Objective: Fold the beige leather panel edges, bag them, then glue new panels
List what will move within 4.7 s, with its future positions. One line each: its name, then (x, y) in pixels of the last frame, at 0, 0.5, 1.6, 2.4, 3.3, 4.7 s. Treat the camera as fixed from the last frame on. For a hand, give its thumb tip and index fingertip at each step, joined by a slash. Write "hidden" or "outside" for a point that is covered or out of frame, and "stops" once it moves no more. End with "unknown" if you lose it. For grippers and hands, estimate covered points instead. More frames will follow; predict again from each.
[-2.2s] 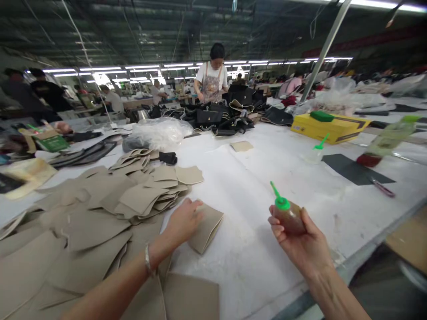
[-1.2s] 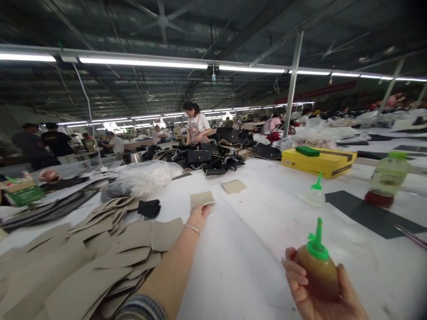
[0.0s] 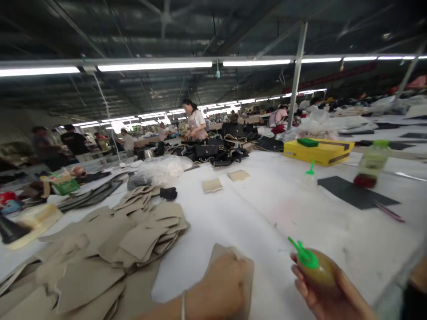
amber glue bottle with green nozzle: (318, 270) (349, 305) outside (293, 300) (286, 304) outside
beige leather panel: (228, 262) (224, 293) (218, 292) (214, 282) (214, 284) (215, 286)
left hand: (238, 287)/(244, 280) outside/(224, 313) outside/(240, 314) (233, 290)/(242, 280) (234, 294)/(243, 278) (235, 296)/(241, 281)
right hand: (341, 275)/(316, 259) (366, 308)/(347, 282) outside/(339, 288) (278, 308)/(288, 271) (275, 311)/(277, 278) outside/(284, 302)

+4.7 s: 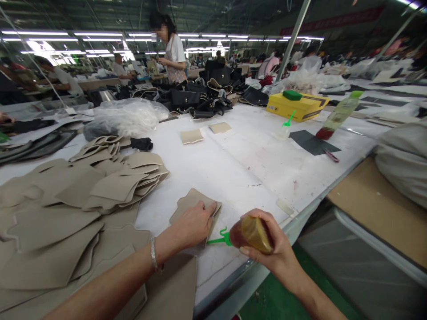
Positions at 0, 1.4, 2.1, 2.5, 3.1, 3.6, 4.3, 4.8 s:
amber glue bottle with green nozzle: (250, 234) (256, 229) (263, 215) (261, 216) (262, 221) (256, 234) (257, 236) (256, 231)
right hand: (243, 240)/(252, 213) (248, 237)/(260, 214) (254, 224)/(270, 205) (252, 226)/(267, 206) (252, 225)/(267, 207) (249, 243)/(259, 218) (250, 245)/(260, 219) (251, 239)/(260, 215)

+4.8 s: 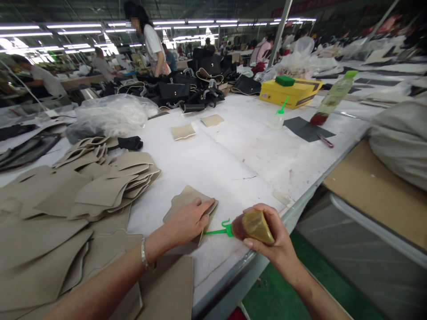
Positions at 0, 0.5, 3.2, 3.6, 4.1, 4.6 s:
amber glue bottle with green nozzle: (252, 227) (252, 231) (282, 186) (281, 187) (272, 195) (265, 204)
beige leather panel: (190, 209) (191, 209) (184, 128) stops
beige leather panel: (169, 287) (169, 287) hidden (170, 274) (155, 268) (172, 242)
left hand: (206, 213)/(215, 201) (206, 214)/(215, 201) (205, 135)/(207, 139) (192, 309)/(203, 243) (159, 313)/(191, 269) (160, 263)/(179, 265)
right hand: (246, 235)/(255, 209) (246, 244)/(255, 214) (300, 183)/(273, 177) (298, 182)/(271, 177) (285, 190)/(267, 181) (273, 204)/(263, 192)

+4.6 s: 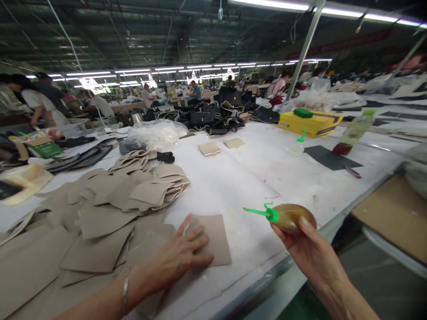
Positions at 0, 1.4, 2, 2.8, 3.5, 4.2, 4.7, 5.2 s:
amber glue bottle with green nozzle: (291, 218) (273, 221) (248, 223) (244, 225) (246, 227) (243, 238) (241, 244) (243, 242)
beige leather panel: (208, 240) hidden (194, 221) stops
right hand: (298, 216)/(288, 208) (268, 220)/(273, 205) (239, 231)/(246, 205) (236, 231)/(241, 209) (238, 234)/(245, 212) (236, 247)/(244, 222) (235, 254)/(241, 226) (235, 254)/(243, 226)

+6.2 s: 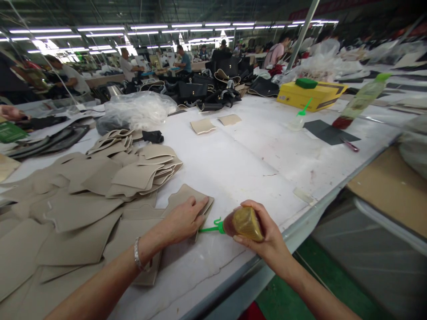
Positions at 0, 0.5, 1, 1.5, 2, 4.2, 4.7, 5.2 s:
amber glue bottle with green nozzle: (242, 223) (246, 210) (251, 203) (250, 213) (248, 216) hidden hidden (291, 194)
beige leather panel: (189, 205) (189, 205) (189, 205) (190, 205) (189, 205) (203, 124) stops
beige leather panel: hidden hidden hidden hidden hidden (157, 153) (160, 156) (165, 160)
left hand: (203, 214)/(209, 200) (202, 213)/(211, 202) (202, 212)/(212, 201) (201, 212)/(212, 201) (200, 213)/(210, 201) (208, 121)/(206, 124) unknown
right hand: (234, 234)/(242, 205) (240, 220)/(249, 196) (241, 214)/(251, 192) (240, 218)/(250, 197) (239, 223)/(250, 200) unknown

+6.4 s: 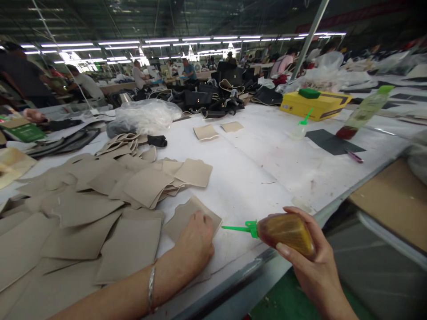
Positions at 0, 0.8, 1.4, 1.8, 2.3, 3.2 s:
amber glue bottle with green nozzle: (284, 234) (253, 219) (250, 215) (251, 216) (251, 225) (243, 244)
beige leather panel: (191, 220) (189, 208) stops
left hand: (203, 241)/(207, 230) (208, 211)/(212, 214) (207, 214)/(216, 213) (206, 215)/(216, 212) (205, 215)/(216, 212) (205, 215)/(215, 208)
right hand: (275, 240)/(286, 211) (242, 227)/(253, 199) (238, 221)/(247, 197) (242, 222)/(249, 200) (244, 226)/(252, 205) (238, 246)/(246, 223)

